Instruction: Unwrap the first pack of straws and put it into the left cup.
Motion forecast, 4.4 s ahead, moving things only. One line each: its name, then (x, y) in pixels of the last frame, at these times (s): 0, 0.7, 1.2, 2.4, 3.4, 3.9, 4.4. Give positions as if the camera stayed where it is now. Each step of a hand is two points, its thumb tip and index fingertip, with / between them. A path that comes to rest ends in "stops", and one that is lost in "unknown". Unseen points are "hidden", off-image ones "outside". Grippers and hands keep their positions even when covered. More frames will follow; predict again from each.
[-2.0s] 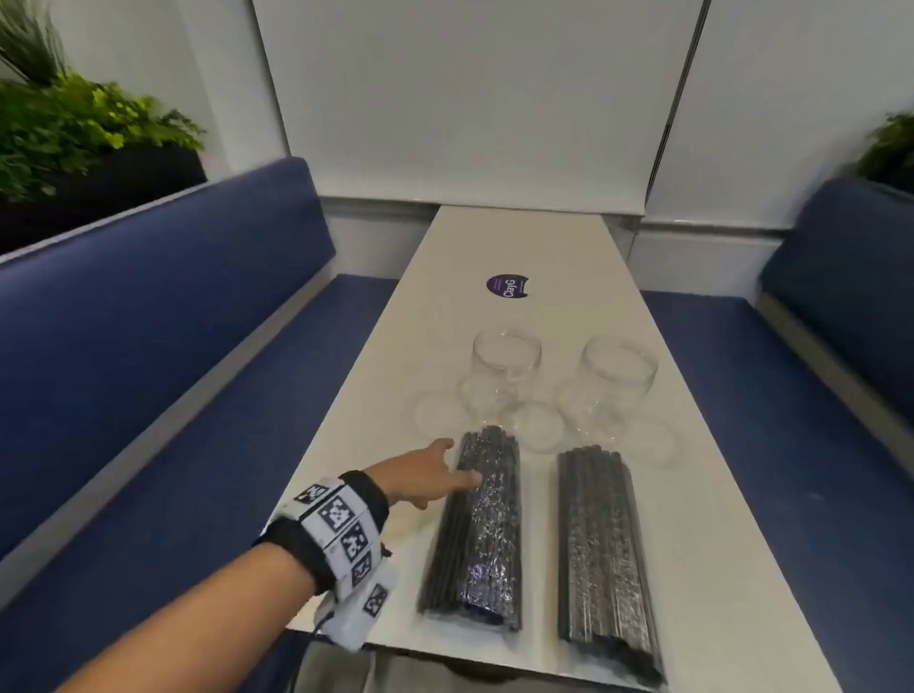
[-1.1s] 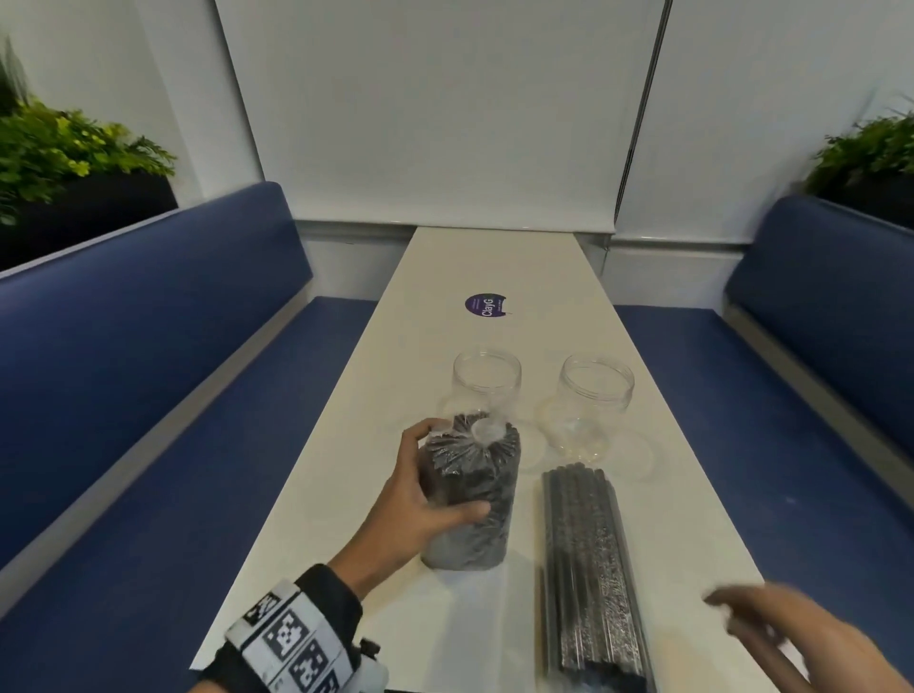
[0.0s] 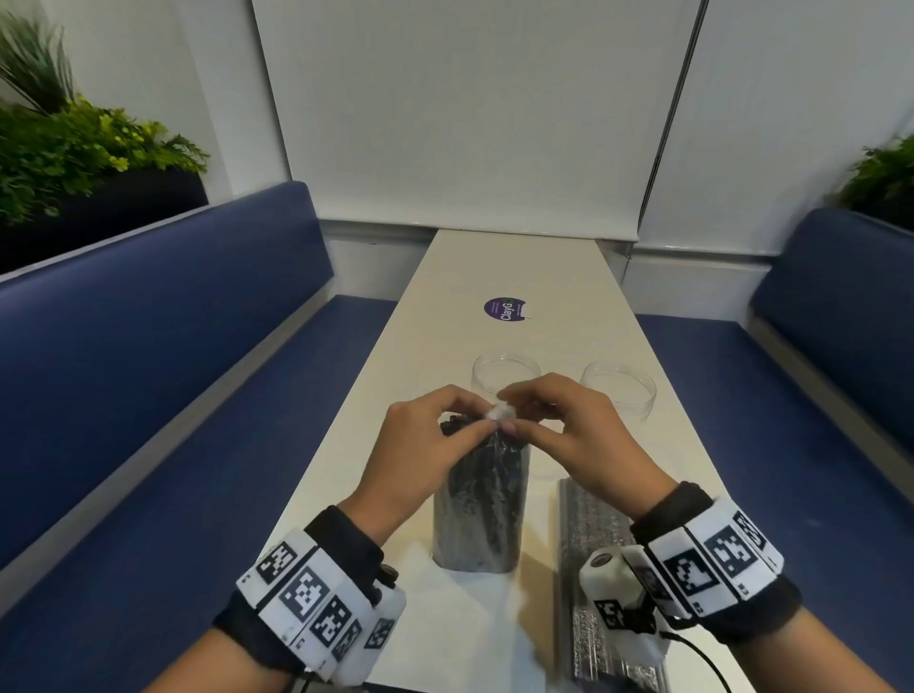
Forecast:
bundle of thin black straws: (481, 497) (496, 516) (489, 509) (479, 492) (478, 493) (480, 486) (507, 403)
clear plastic wrapper: (481, 497) (496, 513) (489, 502) (479, 487) (478, 497) (480, 517) (507, 419)
left hand: (499, 417)/(496, 408) (509, 420)/(494, 420) (450, 374)/(456, 375) (498, 520)/(482, 449) (499, 506)/(463, 428) (497, 503)/(478, 462) (475, 435)/(503, 378)
right hand: (501, 419)/(497, 405) (503, 405)/(503, 413) (517, 398)/(502, 394) (454, 498)/(486, 424) (475, 526)/(501, 426) (477, 532)/(493, 470) (510, 396)/(539, 368)

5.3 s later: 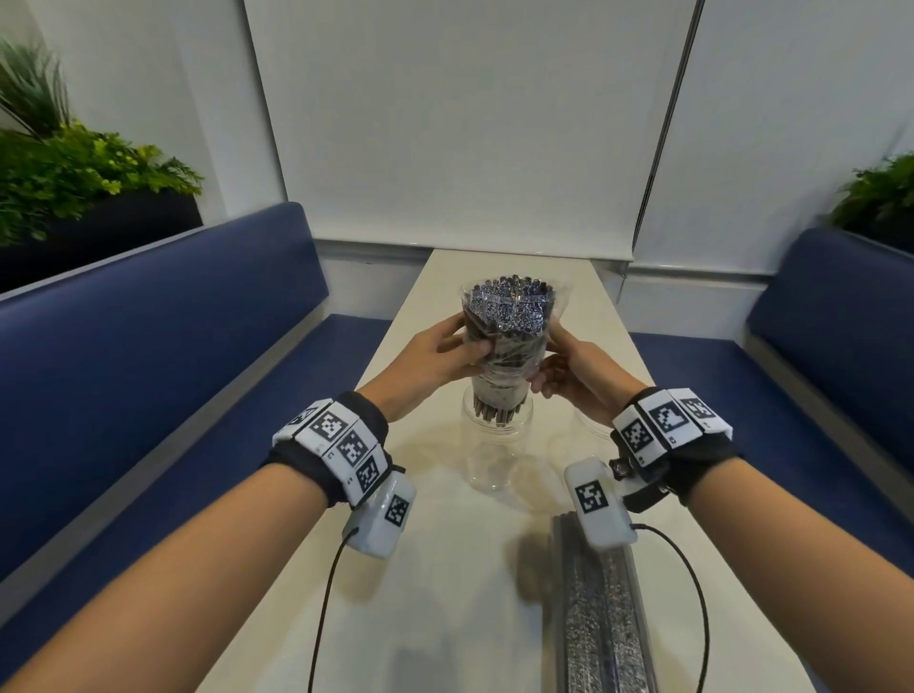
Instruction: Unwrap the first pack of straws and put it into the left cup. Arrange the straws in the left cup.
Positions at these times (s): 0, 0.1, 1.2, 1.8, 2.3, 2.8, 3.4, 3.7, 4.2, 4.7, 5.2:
bundle of thin black straws: (504, 354) (502, 355) (489, 401) (493, 403) (493, 403) (493, 403) (493, 403) (493, 403) (493, 403) (499, 388) (505, 369)
clear plastic wrapper: (506, 343) (505, 344) (493, 342) (502, 297) (499, 293) (525, 238) (435, 444) (437, 560) (469, 530) stops
left hand: (489, 345)/(492, 314) (487, 341)/(488, 309) (472, 291)/(477, 295) (470, 267)/(494, 278) (488, 290)/(480, 283) (465, 293)/(465, 287) (438, 461)/(437, 412) (439, 554)/(418, 507) (476, 448)/(441, 369) (518, 415)/(497, 347) (527, 371)/(499, 307)
right hand: (545, 314)/(515, 353) (546, 315)/(510, 355) (503, 356)/(505, 332) (495, 318)/(517, 293) (511, 316)/(498, 317) (569, 219)/(627, 177) (458, 447)/(454, 433) (495, 498)/(498, 482) (504, 431)/(557, 357) (487, 395)/(514, 341) (487, 342)/(520, 299)

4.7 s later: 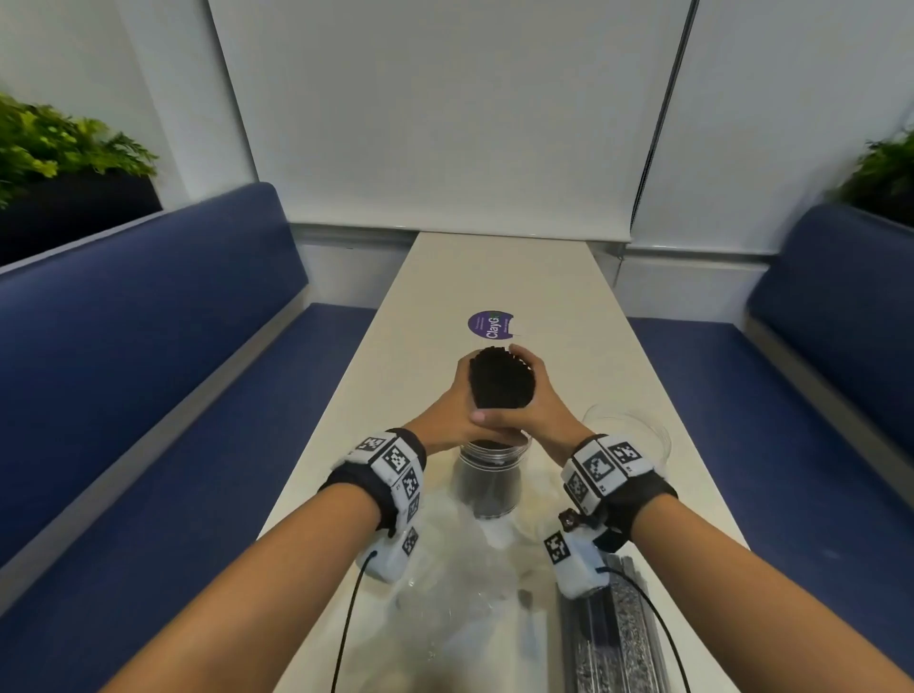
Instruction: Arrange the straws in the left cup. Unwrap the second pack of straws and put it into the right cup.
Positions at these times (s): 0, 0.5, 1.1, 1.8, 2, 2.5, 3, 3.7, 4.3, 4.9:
bundle of thin black straws: (494, 429) (501, 402) (503, 442) (495, 420) (494, 418) (507, 407) (503, 400) (510, 438) stops
bundle of thick black straws: (611, 636) (611, 636) (611, 636) (611, 636) (611, 636) (611, 636) (611, 636) (611, 636) (644, 679) outside
clear plastic wrapper: (611, 636) (611, 636) (611, 636) (611, 636) (611, 636) (611, 636) (611, 636) (611, 636) (644, 679) outside
left hand: (515, 440)/(489, 357) (526, 391)/(492, 313) (519, 541)/(479, 427) (516, 443)/(468, 362) (524, 425)/(478, 356) (530, 398)/(492, 332) (522, 389)/(490, 316) (495, 510)/(485, 444) (586, 571)/(584, 533) (606, 599)/(619, 565)
right hand: (479, 419)/(510, 350) (478, 360)/(516, 304) (561, 551)/(589, 466) (478, 441)/(542, 351) (466, 411)/(511, 335) (481, 372)/(530, 285) (479, 361)/(509, 282) (572, 472)/(594, 429) (639, 615)/(679, 537) (627, 681)/(640, 607)

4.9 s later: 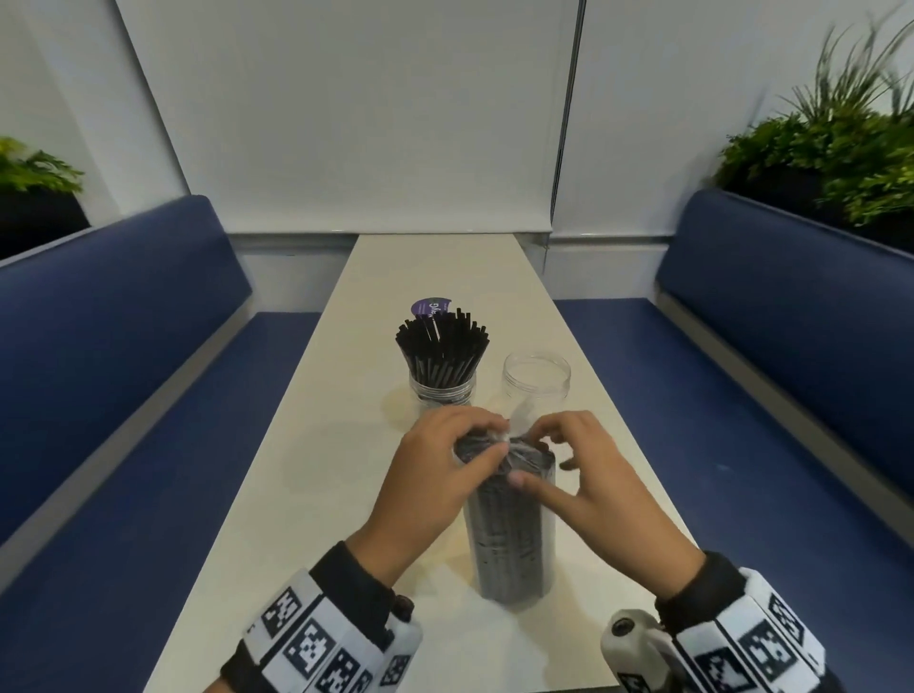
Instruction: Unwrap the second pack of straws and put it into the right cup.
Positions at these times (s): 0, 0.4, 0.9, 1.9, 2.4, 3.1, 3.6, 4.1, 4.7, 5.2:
bundle of thick black straws: (510, 522) (510, 523) (520, 528) (512, 527) (493, 507) (511, 499) stops
clear plastic wrapper: (510, 522) (510, 523) (520, 528) (512, 520) (492, 496) (511, 486) (510, 485) (508, 489) stops
left hand: (503, 444)/(510, 420) (507, 419)/(509, 414) (516, 425)/(508, 425) (530, 460)/(508, 415) (499, 363)/(530, 349) (533, 537)/(496, 438) (532, 492)/(495, 407) (530, 494)/(496, 411) (534, 494)/(480, 392) (536, 520)/(499, 441)
right hand: (512, 476)/(522, 440) (510, 423)/(503, 416) (522, 420)/(527, 427) (528, 409)/(520, 408) (499, 491)/(513, 381) (493, 519)/(513, 442) (500, 530)/(516, 450) (499, 508)/(527, 417) (485, 559)/(504, 464) (505, 525)/(529, 416)

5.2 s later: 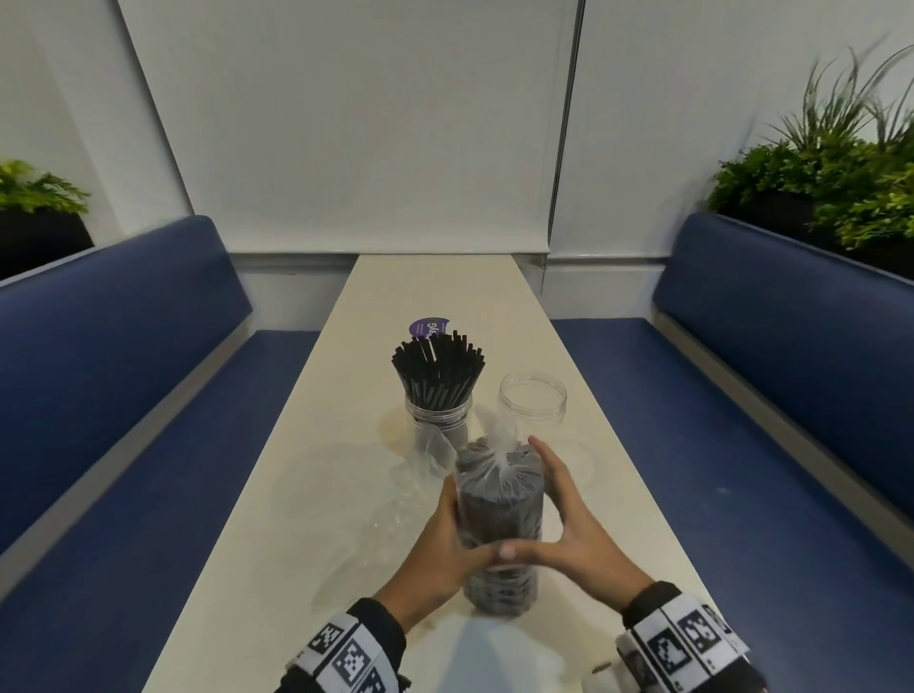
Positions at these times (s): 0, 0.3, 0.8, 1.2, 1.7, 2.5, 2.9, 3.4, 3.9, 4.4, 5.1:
bundle of thick black straws: (500, 529) (497, 531) (497, 530) (499, 528) (532, 470) (564, 318) (547, 355) (544, 370) (543, 393) (547, 401) (546, 402)
clear plastic wrapper: (500, 523) (497, 530) (497, 532) (498, 542) (528, 475) (557, 314) (543, 348) (540, 360) (541, 353) (548, 341) (540, 332)
left hand: (530, 548)/(493, 466) (518, 556)/(467, 436) (522, 543)/(487, 463) (521, 552)/(492, 468) (518, 465)/(489, 393) (543, 340)/(541, 289) (544, 340)/(523, 296) (546, 327)/(535, 315) (560, 357)/(542, 325) (523, 308)/(534, 312) (528, 347)/(517, 351)
right hand: (498, 553)/(523, 441) (490, 555)/(507, 476) (493, 554)/(509, 466) (493, 548)/(508, 471) (535, 439)/(567, 413) (584, 297)/(566, 334) (572, 317)/(546, 360) (552, 313)/(546, 313) (568, 304)/(567, 316) (532, 360)/(537, 338) (534, 342)/(541, 313)

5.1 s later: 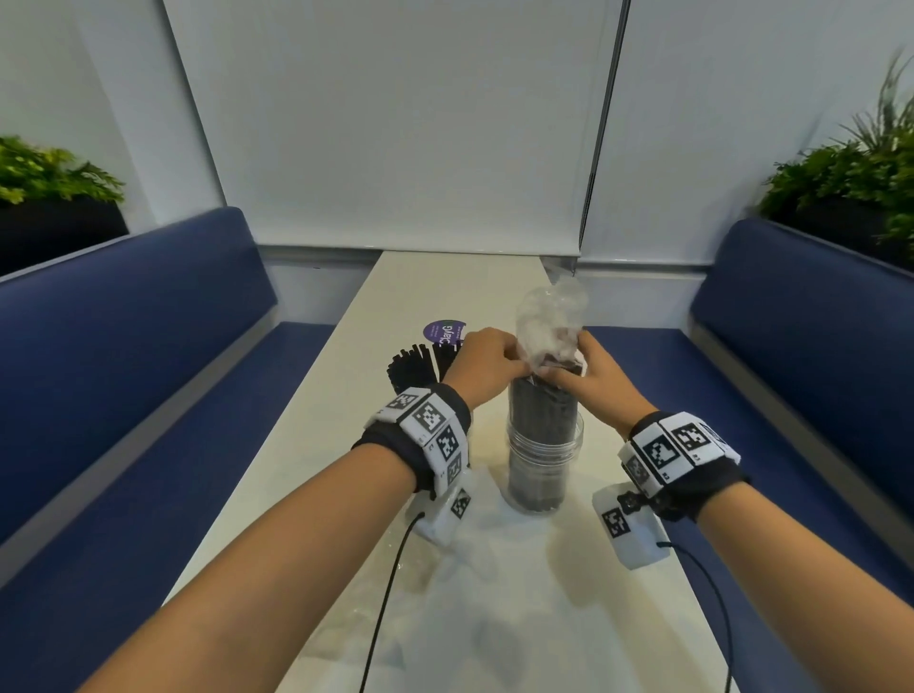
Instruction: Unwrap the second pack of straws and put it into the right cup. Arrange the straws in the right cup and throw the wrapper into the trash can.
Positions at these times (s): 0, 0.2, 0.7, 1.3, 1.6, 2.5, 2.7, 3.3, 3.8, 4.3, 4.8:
clear plastic wrapper: (548, 350) (561, 345) (568, 332) (570, 332) (570, 324) (559, 279) (565, 259) (467, 336) (390, 446) (412, 555) (421, 547)
left hand: (535, 366)/(522, 369) (537, 348)/(529, 350) (554, 332)/(542, 334) (552, 335)/(541, 333) (544, 324)/(541, 325) (524, 313)/(521, 315) (523, 295)/(520, 286) (437, 245)/(455, 237) (368, 439)/(362, 413) (345, 562)/(348, 560) (476, 472)/(466, 439)
right hand: (540, 362)/(552, 328) (542, 384)/(548, 351) (550, 359)/(559, 356) (536, 410)/(548, 363) (540, 391)/(550, 362) (545, 362)/(572, 329) (589, 313)/(594, 303) (486, 289)/(500, 288) (422, 395)/(418, 376) (467, 515)/(474, 494) (564, 452)/(616, 390)

